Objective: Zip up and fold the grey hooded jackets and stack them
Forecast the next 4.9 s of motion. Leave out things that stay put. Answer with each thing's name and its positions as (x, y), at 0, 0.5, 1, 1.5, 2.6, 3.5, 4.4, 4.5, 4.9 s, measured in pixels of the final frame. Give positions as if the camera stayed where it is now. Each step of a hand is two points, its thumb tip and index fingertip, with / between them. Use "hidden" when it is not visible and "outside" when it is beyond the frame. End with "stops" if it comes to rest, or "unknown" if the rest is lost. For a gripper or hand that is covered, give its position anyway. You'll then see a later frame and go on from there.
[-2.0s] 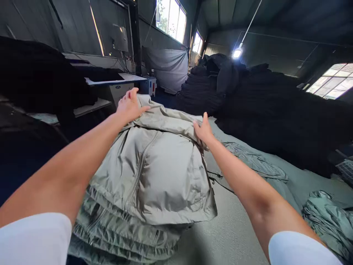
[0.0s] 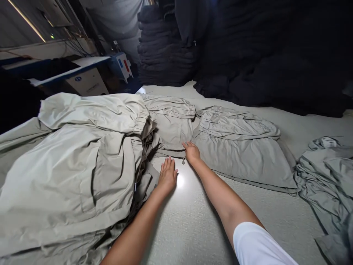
grey hooded jacket: (172, 125) (172, 128) (186, 144) (207, 212) outside outside outside outside outside
left hand: (175, 171)/(174, 160) (164, 145)/(159, 141) (162, 145)/(155, 144) (184, 224)/(177, 199) outside outside outside unknown
right hand: (186, 150)/(182, 144) (187, 156)/(183, 154) (231, 193)/(218, 189) outside outside outside outside outside outside

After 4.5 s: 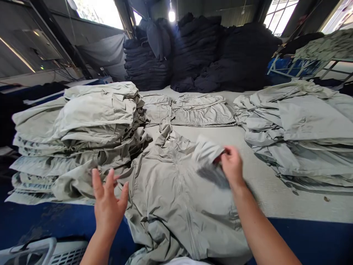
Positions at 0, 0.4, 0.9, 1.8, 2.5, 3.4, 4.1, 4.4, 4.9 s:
grey hooded jacket: (182, 195) (183, 197) (188, 199) (186, 184) (185, 188) (184, 186) (183, 186) (183, 185) (186, 192)
right hand: (220, 155)/(216, 149) (204, 170)/(204, 165) (192, 173)/(191, 168) (196, 144)/(195, 144) (183, 155)/(182, 153) (185, 148)/(185, 150) (182, 152)/(184, 153) (181, 169)/(182, 172) (187, 159)/(193, 163)

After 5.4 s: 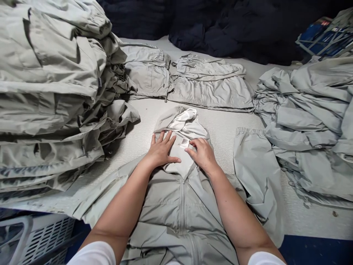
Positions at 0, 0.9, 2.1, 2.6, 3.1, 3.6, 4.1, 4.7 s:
left hand: (180, 161)/(176, 137) (179, 149)/(176, 136) (168, 156)/(172, 152) (171, 154)/(173, 153) (174, 154)/(180, 155) (176, 153)/(177, 154) (168, 158)/(174, 161) (166, 154)/(172, 157)
right hand: (186, 148)/(188, 144) (188, 152)/(180, 153) (190, 153)/(182, 154) (189, 155)/(180, 156) (188, 156)/(180, 156) (192, 154)/(183, 154) (188, 153)/(185, 147) (189, 154)/(182, 155)

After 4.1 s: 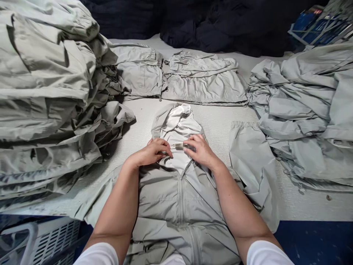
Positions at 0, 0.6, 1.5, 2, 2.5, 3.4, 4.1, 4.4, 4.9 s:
grey hooded jacket: (180, 195) (180, 195) (180, 195) (181, 195) (181, 195) (181, 193) (184, 182) (186, 186) (189, 194)
left hand: (165, 155)/(172, 157) (163, 151)/(170, 154) (176, 153)/(178, 143) (178, 151)/(185, 145) (177, 151)/(185, 144) (181, 151)/(182, 140) (183, 145)/(183, 132) (174, 160)/(175, 146) (175, 180)/(176, 162)
right hand: (185, 149)/(181, 144) (186, 150)/(179, 152) (192, 146)/(188, 142) (182, 155)/(183, 154) (181, 178)/(182, 178) (187, 134)/(188, 133) (188, 141)/(188, 127) (211, 146)/(208, 139) unknown

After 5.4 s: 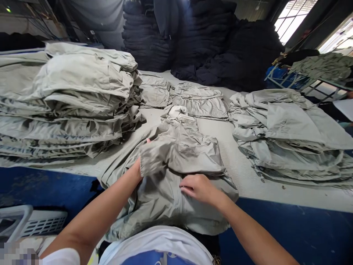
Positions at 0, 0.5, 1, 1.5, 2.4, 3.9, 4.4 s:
left hand: (150, 138)/(165, 143) (152, 156)/(154, 147) (166, 154)/(167, 142) (136, 148)/(141, 140) (159, 132)/(155, 135) (161, 165)/(166, 150) (153, 160)/(164, 154)
right hand: (182, 184)/(180, 185) (204, 156)/(204, 149) (196, 154)/(198, 146) (192, 162)/(191, 153) (140, 168)/(141, 156) (240, 157)/(228, 153) (205, 165)/(206, 158)

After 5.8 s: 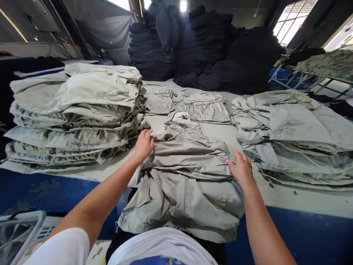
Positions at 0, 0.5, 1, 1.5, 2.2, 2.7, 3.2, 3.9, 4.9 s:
grey hooded jacket: (185, 174) (182, 172) (183, 174) (185, 168) stops
left hand: (154, 138)/(154, 131) (169, 155)/(168, 146) (179, 140)/(179, 135) (184, 140)/(182, 131) (181, 138)/(180, 126) (181, 138)/(180, 125) (181, 134)/(181, 124) (183, 139)/(181, 142) (184, 141)/(179, 145)
right hand: (228, 157)/(231, 149) (207, 156)/(207, 149) (191, 138)/(192, 133) (187, 134)/(186, 127) (187, 134)/(186, 124) (185, 133)/(186, 124) (185, 132)/(185, 122) (185, 132)/(189, 136) (184, 135)/(182, 135)

